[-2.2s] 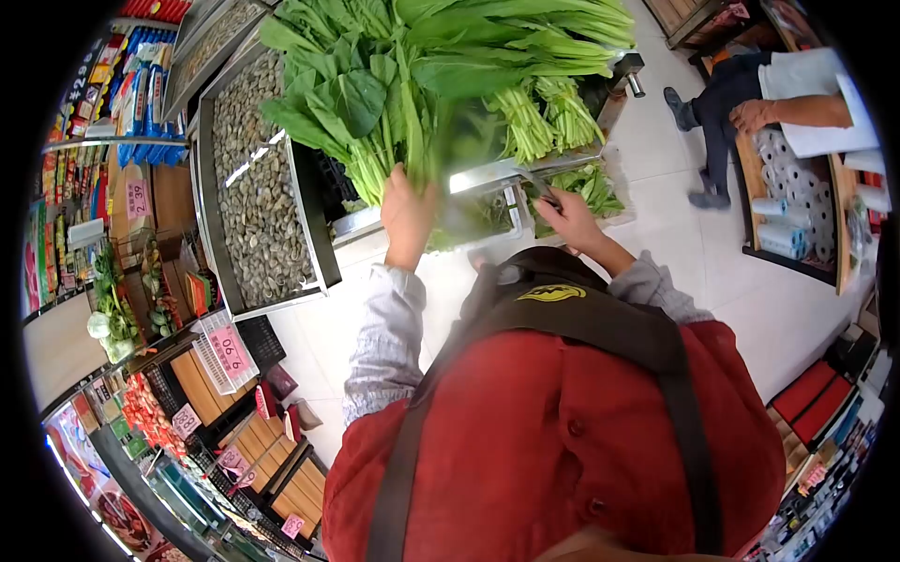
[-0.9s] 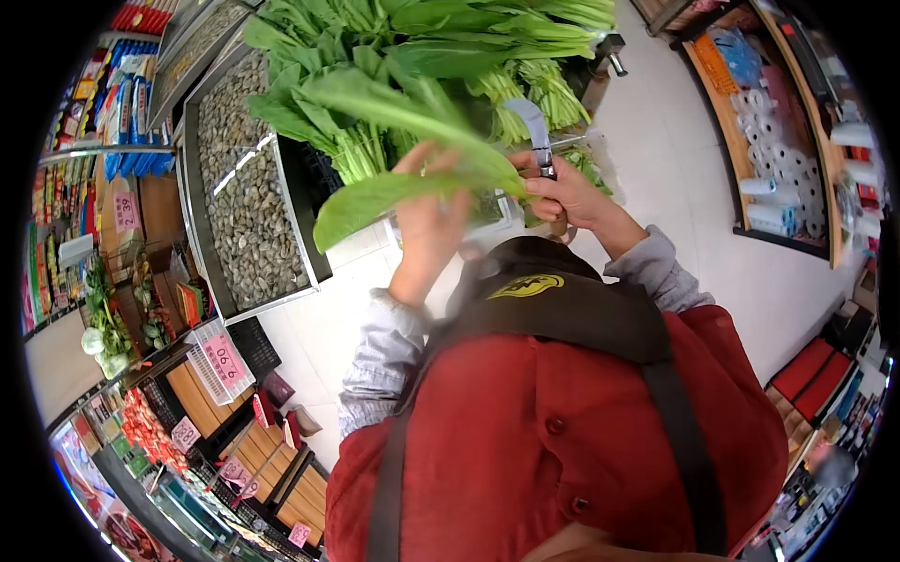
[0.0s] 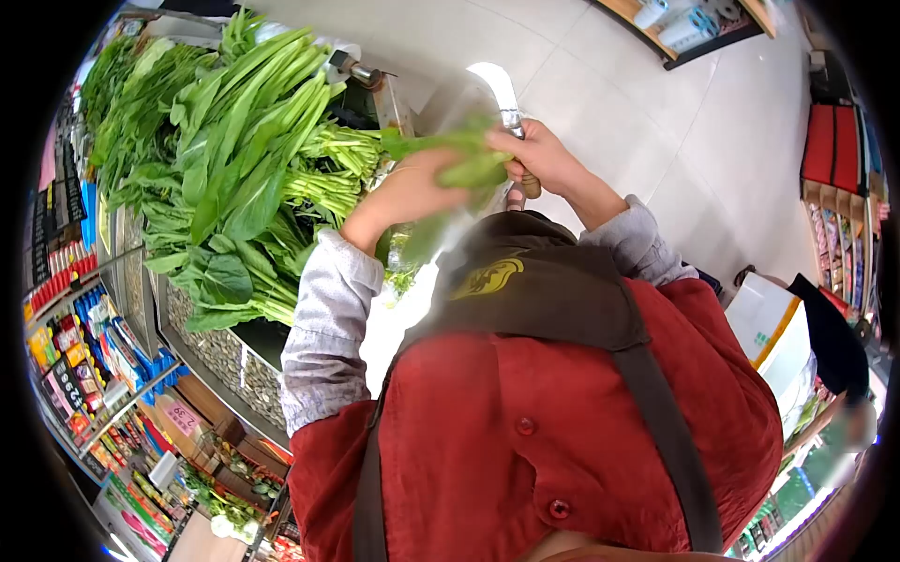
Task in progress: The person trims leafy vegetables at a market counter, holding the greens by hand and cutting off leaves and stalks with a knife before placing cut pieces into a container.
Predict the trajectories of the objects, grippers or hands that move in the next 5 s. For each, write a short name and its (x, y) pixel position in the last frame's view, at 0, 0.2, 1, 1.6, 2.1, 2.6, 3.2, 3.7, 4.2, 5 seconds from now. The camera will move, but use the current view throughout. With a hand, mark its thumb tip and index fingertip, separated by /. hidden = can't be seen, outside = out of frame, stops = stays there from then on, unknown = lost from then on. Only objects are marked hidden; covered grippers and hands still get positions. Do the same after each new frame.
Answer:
curved knife with wooden handle: (510, 119) (516, 110) (515, 108) hidden hidden (504, 102) (432, 81) (435, 77) stops
leafy green vegetable stalk: (447, 183) (459, 178) (446, 184) (461, 168) (460, 175) (435, 160) (412, 171) (423, 178) stops
left hand: (464, 194)/(465, 163) (480, 183)/(483, 162) (475, 148)/(481, 153) (494, 147)/(496, 144) (488, 136)/(490, 137) (417, 75)/(447, 85) (381, 82)/(405, 75) (399, 108)/(401, 91) (425, 116)/(428, 97) (430, 114)/(435, 110)
right hand: (488, 137)/(491, 149) (490, 120)/(493, 134) (506, 119)/(512, 119) (515, 149)/(523, 149) (505, 138)/(516, 143) (482, 118)/(488, 120) (406, 114)/(413, 89) (410, 108)/(410, 101) (411, 100)/(411, 99) (436, 104)/(428, 104)

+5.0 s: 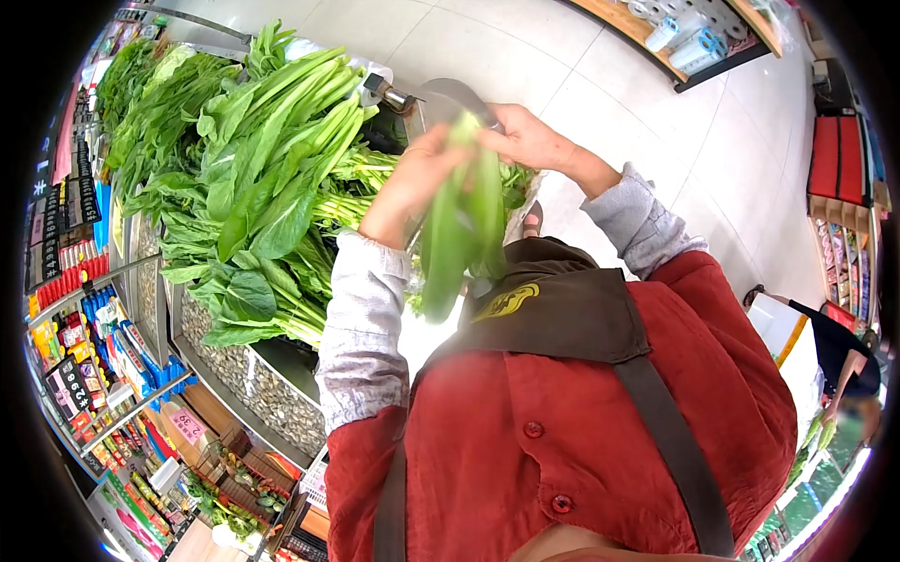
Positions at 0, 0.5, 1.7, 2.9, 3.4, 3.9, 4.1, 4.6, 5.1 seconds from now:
curved knife with wooden handle: (475, 104) (488, 108) hidden hidden (510, 118) (431, 163) (426, 171) (482, 167) (476, 176)
leafy green vegetable stalk: (463, 208) (455, 203) (478, 191) (475, 221) (462, 214) (409, 269) (368, 249) (274, 140) (270, 152)
left hand: (470, 146)/(472, 141) (468, 146)/(474, 142) (497, 161)/(482, 146) (476, 132)/(494, 138) (485, 153)/(491, 158) (443, 227)/(439, 200) (389, 254)/(371, 227) (340, 114)/(312, 105) (342, 125)/(320, 102)
right hand: (476, 137)/(467, 136) (492, 144)/(482, 140) (527, 157)/(534, 153) (532, 171)/(532, 170) (493, 144)/(486, 144) (415, 198)/(426, 192) (411, 210)/(413, 201) (469, 194)/(473, 193) (468, 202)/(471, 200)

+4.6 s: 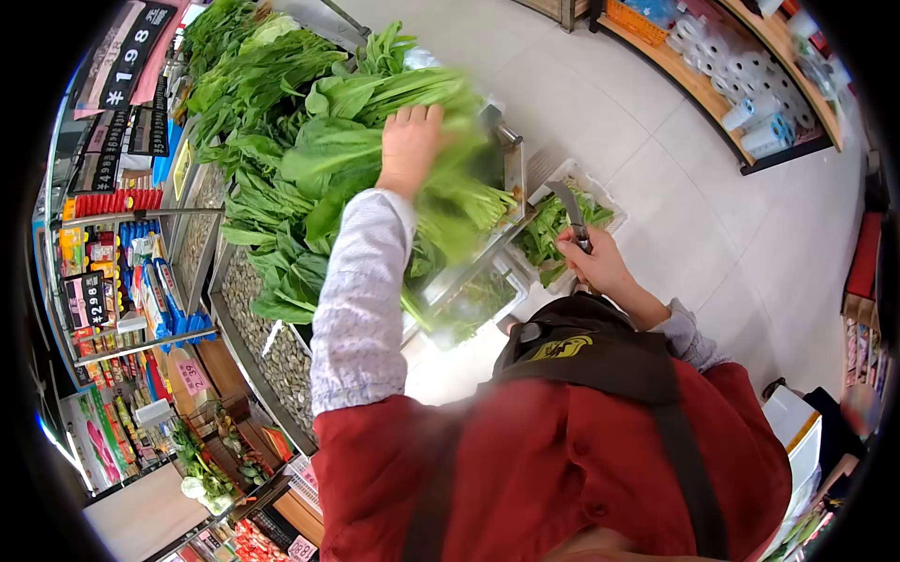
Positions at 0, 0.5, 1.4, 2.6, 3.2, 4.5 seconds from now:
curved knife with wooden handle: (577, 222) (565, 227) (500, 259) (518, 297) (603, 269) hidden
leafy green vegetable stalk: hidden hidden (368, 275) (430, 298) (503, 297) (542, 297)
left hand: (455, 135)/(432, 119) (455, 147)/(441, 118) (410, 285)/(388, 283) (503, 352)/(492, 341) (578, 300)/(573, 279) (570, 246)/(574, 254)
right hand: (560, 244)/(562, 243) (554, 250)/(556, 248) (507, 274)/(508, 274) (523, 316)/(518, 302) (595, 266)/(588, 276) (587, 260)/(590, 257)

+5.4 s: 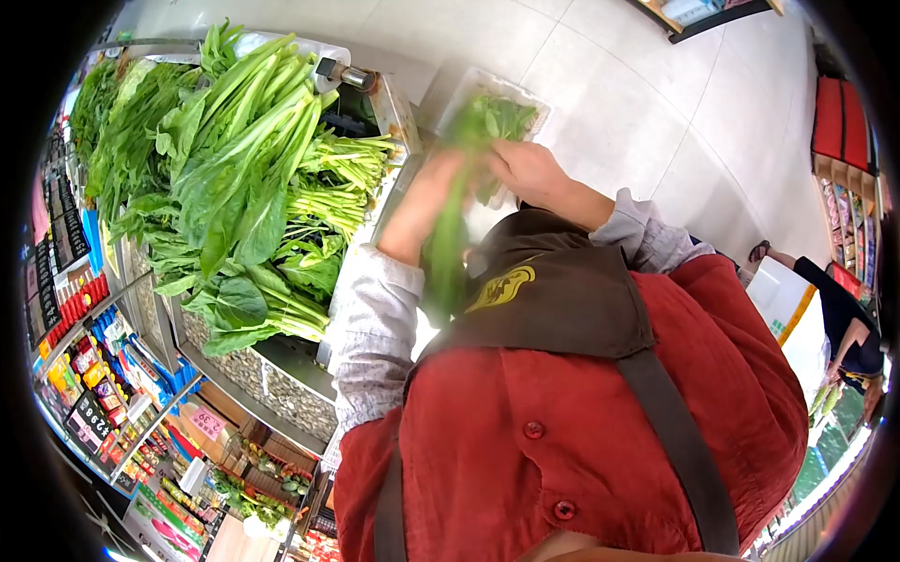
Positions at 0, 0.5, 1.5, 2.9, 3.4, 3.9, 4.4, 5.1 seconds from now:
leafy green vegetable stalk: (449, 225) (452, 230) (339, 400) (230, 132) hidden hidden hidden hidden
left hand: (464, 152)/(477, 163) (461, 145)/(488, 173) (336, 380)/(328, 377) (305, 112)/(274, 80) (308, 142)/(265, 113) (263, 141)/(311, 136) (260, 145)/(307, 123) (243, 148)/(286, 120)
right hand: (491, 159)/(494, 156) (498, 147)/(500, 144) (342, 283)/(331, 277) (439, 173)/(425, 172) (337, 81)/(328, 71) (216, 113)/(230, 69) (223, 128)/(244, 83) (205, 144)/(237, 101)

